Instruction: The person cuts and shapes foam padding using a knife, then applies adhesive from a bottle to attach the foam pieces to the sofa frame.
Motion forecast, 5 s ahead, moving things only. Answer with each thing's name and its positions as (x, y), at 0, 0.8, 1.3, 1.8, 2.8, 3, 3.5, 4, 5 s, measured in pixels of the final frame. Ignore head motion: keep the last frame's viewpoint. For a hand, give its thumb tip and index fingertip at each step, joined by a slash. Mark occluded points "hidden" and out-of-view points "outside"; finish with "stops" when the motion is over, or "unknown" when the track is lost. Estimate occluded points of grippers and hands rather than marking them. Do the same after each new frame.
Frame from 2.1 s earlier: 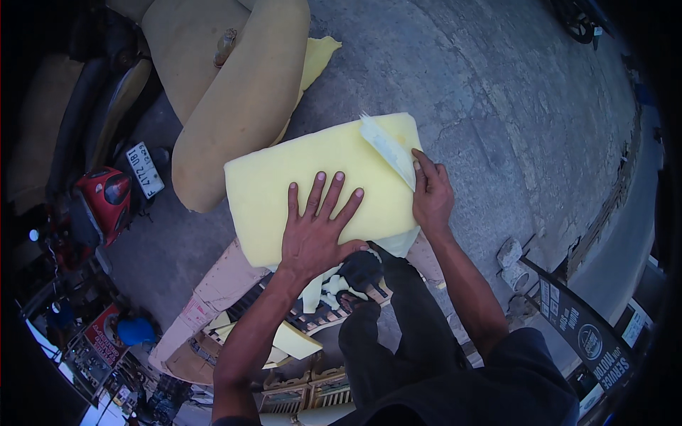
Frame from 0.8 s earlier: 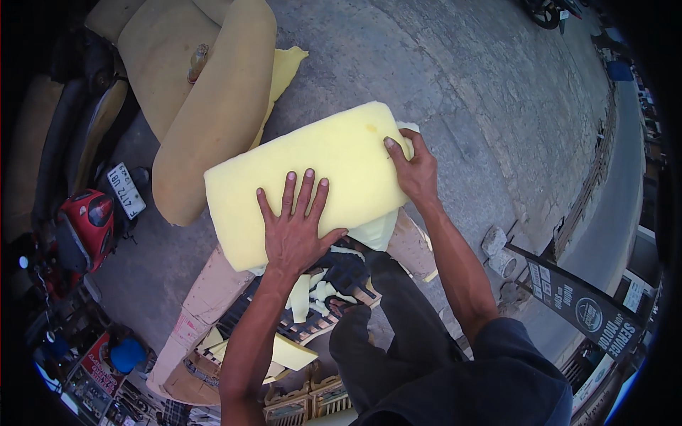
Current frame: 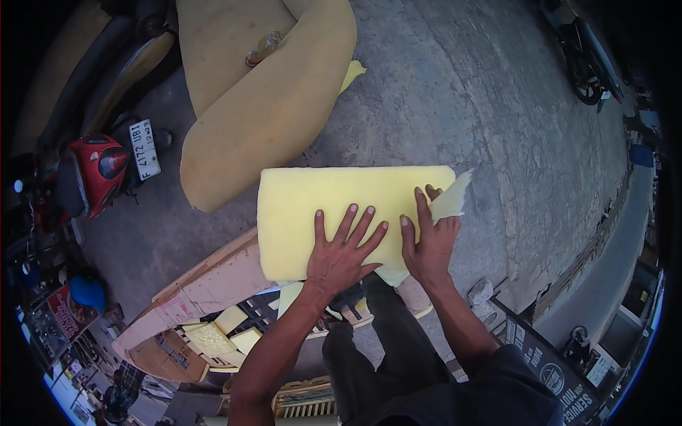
large rectangular yellow foam sheet: (354, 220) (353, 205) (359, 198) (357, 217) (357, 217) (357, 217) (357, 217) (355, 217) (343, 200)
small pale foam scrap: (451, 198) (407, 171) (415, 162) (473, 256) (519, 256) (540, 224) (487, 163) (280, 171) (229, 223)
left hand: (377, 263)/(381, 223) (318, 231)/(289, 204) (325, 221)/(297, 195) (325, 301)/(300, 291) (399, 322)/(397, 317) (425, 272)/(420, 266) (445, 246)/(437, 241) (407, 226)/(399, 229) (422, 184)/(421, 187)
right hand: (407, 215)/(420, 187) (378, 207)/(376, 178) (385, 193)/(385, 165) (440, 271)/(453, 248) (514, 257)/(516, 249) (536, 228)/(535, 220) (484, 178)/(482, 160) (280, 185)/(253, 178) (247, 236)/(242, 233)

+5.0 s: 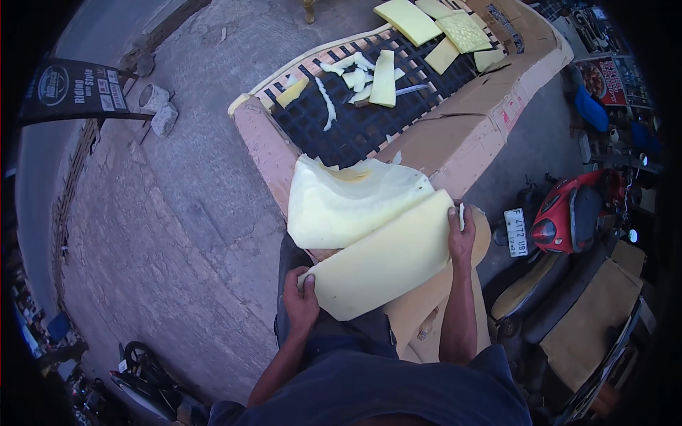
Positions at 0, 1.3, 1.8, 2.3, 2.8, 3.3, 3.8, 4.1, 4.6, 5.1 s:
large rectangular yellow foam sheet: (379, 259) (368, 231) (353, 218) (362, 244) (356, 230) (356, 232) (355, 229) (354, 229) (363, 225) (369, 226)
small pale foam scrap: (461, 217) (460, 237) (446, 238) (446, 218) (435, 186) (435, 192) (432, 196) (431, 196) (425, 187) (428, 245)
left hand: (310, 274)/(309, 268) (215, 208)/(240, 222) (270, 217)/(268, 217) (293, 245)/(288, 238) (280, 208)/(280, 211) (355, 228)/(344, 203) (388, 234)/(375, 203) (385, 234)/(374, 204) (381, 249)/(386, 208) (375, 244)/(380, 202)
right hand: (448, 207)/(450, 201) (468, 204)/(463, 193) (442, 214)/(434, 205) (436, 205)/(439, 201) (430, 178)/(438, 176) (430, 185)/(439, 183) (428, 189)/(436, 186) (427, 188)/(436, 186) (422, 180)/(432, 175) (407, 189)/(428, 178)

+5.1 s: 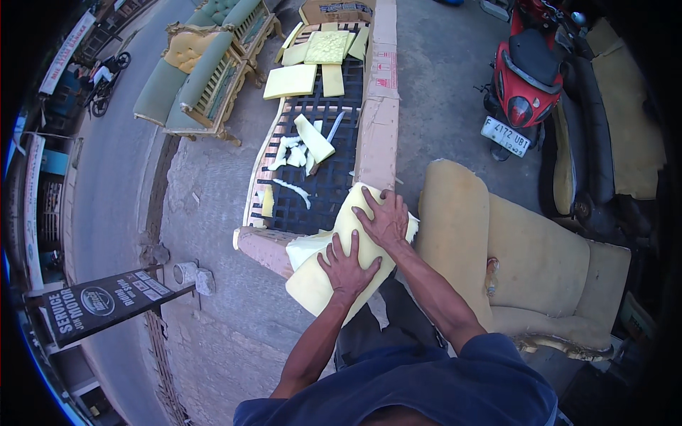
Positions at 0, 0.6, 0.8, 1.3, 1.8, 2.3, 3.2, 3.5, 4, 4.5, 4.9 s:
large rectangular yellow foam sheet: (346, 251) (354, 250) (358, 250) (355, 255) (355, 255) (355, 255) (355, 255) (355, 255) (305, 318) (290, 346) (271, 334)
small pale foam scrap: (410, 226) (467, 207) (493, 265) (472, 313) (422, 333) (397, 314) (334, 277) (387, 251) (365, 184) (388, 204) (379, 233)
plastic bottle of amber glue: (491, 276) (491, 276) (491, 276) (497, 264) (371, 251) (301, 244) (233, 244) (280, 229) (277, 352) (275, 381) (251, 369)
left hand: (378, 257)/(353, 228) (369, 255)/(345, 227) (369, 272)/(352, 247) (409, 274)/(408, 251) (361, 229)/(364, 221) (274, 216)/(284, 212) (204, 214)/(215, 214) (295, 208)/(282, 199) (276, 335)/(266, 324) (269, 372)/(256, 361) (244, 357)/(232, 345)
right hand: (358, 205)/(365, 184) (455, 207)/(464, 193) (484, 263)/(506, 263) (487, 271)/(489, 277) (403, 307)/(417, 272) (389, 310)/(386, 301) (317, 271)/(311, 266) (381, 243)/(369, 243) (368, 182)/(360, 177) (392, 198)/(378, 200) (386, 234)/(373, 227)

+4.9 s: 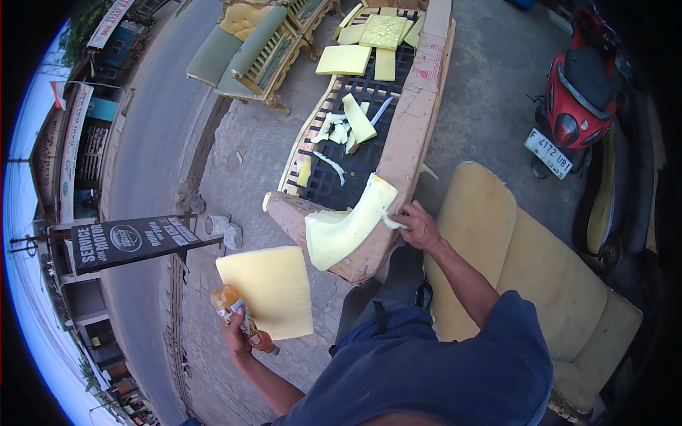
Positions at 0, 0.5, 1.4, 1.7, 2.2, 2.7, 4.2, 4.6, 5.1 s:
large rectangular yellow foam sheet: (269, 292) (251, 239) (226, 247) (229, 262) (219, 260) (212, 217) (210, 235) (202, 221) (215, 247)
small pale foam scrap: (393, 223) (357, 273) (397, 188) (347, 259) (323, 265) (263, 269) (324, 264) (256, 266) (349, 226)
plastic bottle of amber glue: (243, 319) (228, 261) (215, 271) (221, 285) (212, 280) (209, 240) (203, 248) (199, 239) (212, 257)
left hand: (240, 307)/(234, 295) (217, 244)/(221, 232) (199, 257)/(199, 251) (202, 268)/(203, 262) (194, 266)/(200, 257) (192, 225)/(198, 216) (186, 235)/(195, 227) (178, 228)/(190, 218) (198, 243)/(203, 238)
right hand: (400, 225)/(389, 216) (359, 274)/(356, 263) (388, 201)/(388, 189) (350, 253)/(347, 240) (327, 262)/(326, 252) (255, 262)/(259, 259) (321, 267)/(327, 256) (247, 258)/(252, 257) (341, 230)/(346, 223)

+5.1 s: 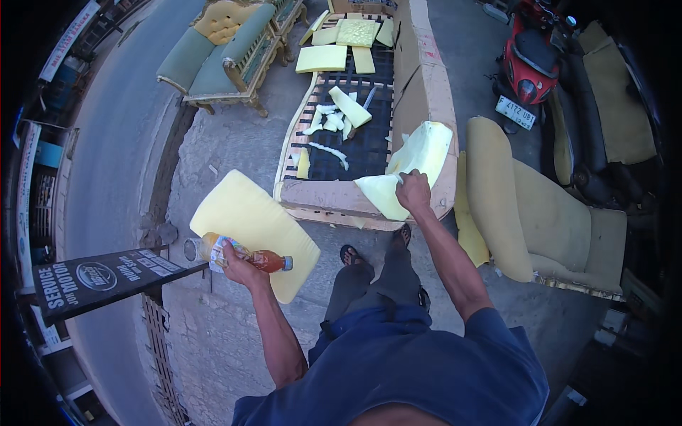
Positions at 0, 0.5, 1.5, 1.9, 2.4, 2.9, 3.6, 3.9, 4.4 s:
large rectangular yellow foam sheet: (256, 234) (256, 235) (268, 195) (272, 191) (268, 186) (278, 168) (265, 192) (272, 190) (356, 125)
small pale foam scrap: (402, 179) (382, 240) (445, 164) (432, 214) (426, 178) (381, 225) (440, 140) (381, 237) (460, 155)
plastic bottle of amber glue: (244, 257) (244, 259) (254, 224) (254, 216) (244, 214) (257, 195) (255, 224) (267, 217) (365, 145)
left hand: (224, 239)/(225, 236) (223, 241)/(225, 236) (229, 197)/(237, 189) (234, 189)/(241, 182) (225, 185)/(233, 177) (229, 168)/(239, 160) (227, 198)/(231, 193) (243, 189)/(246, 184) (345, 112)/(357, 114)
right hand: (397, 184)/(396, 179) (391, 237)/(387, 223) (443, 166)/(437, 153) (438, 223)/(428, 205) (422, 194)/(424, 177) (381, 226)/(379, 214) (432, 142)/(429, 138) (389, 240)/(384, 232) (455, 160)/(459, 141)

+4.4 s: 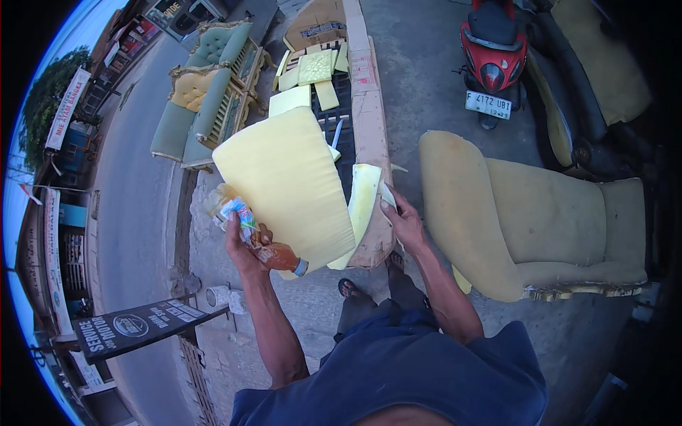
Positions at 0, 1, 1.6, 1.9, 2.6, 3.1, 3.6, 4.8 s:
large rectangular yellow foam sheet: (288, 190) (363, 130) stops
small pale foam scrap: (387, 196) (393, 137) (368, 161) (372, 113) (355, 125) (373, 120) (382, 109) (387, 138)
plastic bottle of amber glue: (256, 231) (295, 228) (295, 141) (304, 178) (331, 188) (329, 190) stops
left hand: (230, 212)/(246, 206) (261, 221)/(274, 216) (264, 124)/(279, 134) (297, 156)/(298, 161) (323, 167)/(323, 172) (319, 169)/(321, 173) (317, 174)/(319, 177) (328, 174)/(326, 178)
right hand: (380, 204)/(386, 179) (404, 143)/(382, 126) (361, 154)/(356, 160) (367, 105)/(362, 113) (359, 121)/(354, 123) (375, 122)/(367, 121) (387, 121)/(377, 113) (392, 140)/(382, 133)

